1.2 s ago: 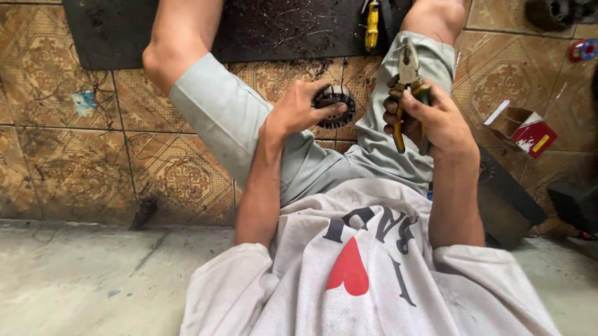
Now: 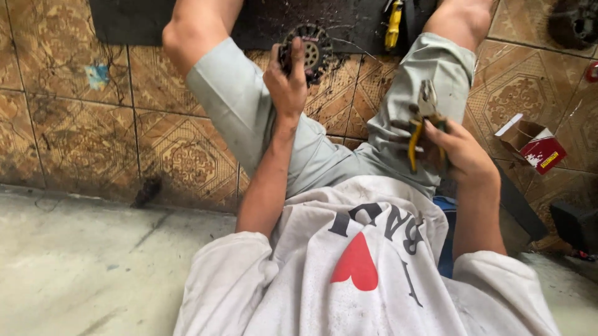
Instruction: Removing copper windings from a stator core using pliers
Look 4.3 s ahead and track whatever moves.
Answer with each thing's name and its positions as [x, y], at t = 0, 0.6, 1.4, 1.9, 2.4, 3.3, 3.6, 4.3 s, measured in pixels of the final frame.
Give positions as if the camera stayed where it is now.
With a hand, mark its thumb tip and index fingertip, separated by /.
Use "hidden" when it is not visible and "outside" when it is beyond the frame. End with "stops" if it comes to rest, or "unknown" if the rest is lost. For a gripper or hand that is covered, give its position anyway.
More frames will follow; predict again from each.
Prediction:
round metal stator core: [306, 52] [294, 45] [324, 65] [314, 88] [324, 71] [313, 78] [311, 84] [321, 81]
pliers with yellow and green handles: [428, 121] [536, 170] [366, 82] [465, 66] [376, 105] [360, 124] [365, 119] [383, 107]
left hand: [299, 49]/[297, 52] [286, 45]/[285, 47] [320, 62]/[316, 59] [304, 85]/[295, 64] [330, 80]/[325, 72] [290, 54]/[308, 72] [287, 68]/[299, 85] [301, 74]/[304, 55]
right hand: [428, 125]/[423, 123] [523, 181]/[524, 168] [355, 96]/[363, 73] [452, 54]/[456, 50] [371, 122]/[376, 94] [362, 136]/[357, 112] [369, 130]/[365, 105] [379, 123]/[378, 101]

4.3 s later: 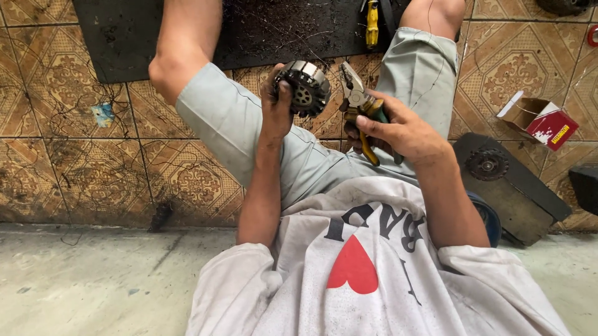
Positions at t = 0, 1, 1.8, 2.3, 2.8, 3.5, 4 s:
round metal stator core: [303, 89] [229, 62] [311, 99] [315, 112] [322, 113] [327, 112] [314, 109]
pliers with yellow and green handles: [364, 106] [399, 128] [352, 105] [360, 127] [366, 128] [373, 122] [401, 92]
left hand: [282, 85]/[284, 66] [214, 66]/[241, 53] [304, 98]/[308, 87] [315, 128]/[312, 96] [325, 132]/[325, 103] [337, 119]/[327, 104] [311, 109]/[318, 96]
right hand: [363, 123]/[360, 101] [401, 140]/[391, 118] [343, 128]/[341, 103] [348, 140]/[344, 121] [358, 143]/[353, 119] [367, 144]/[364, 114] [387, 109]/[387, 91]

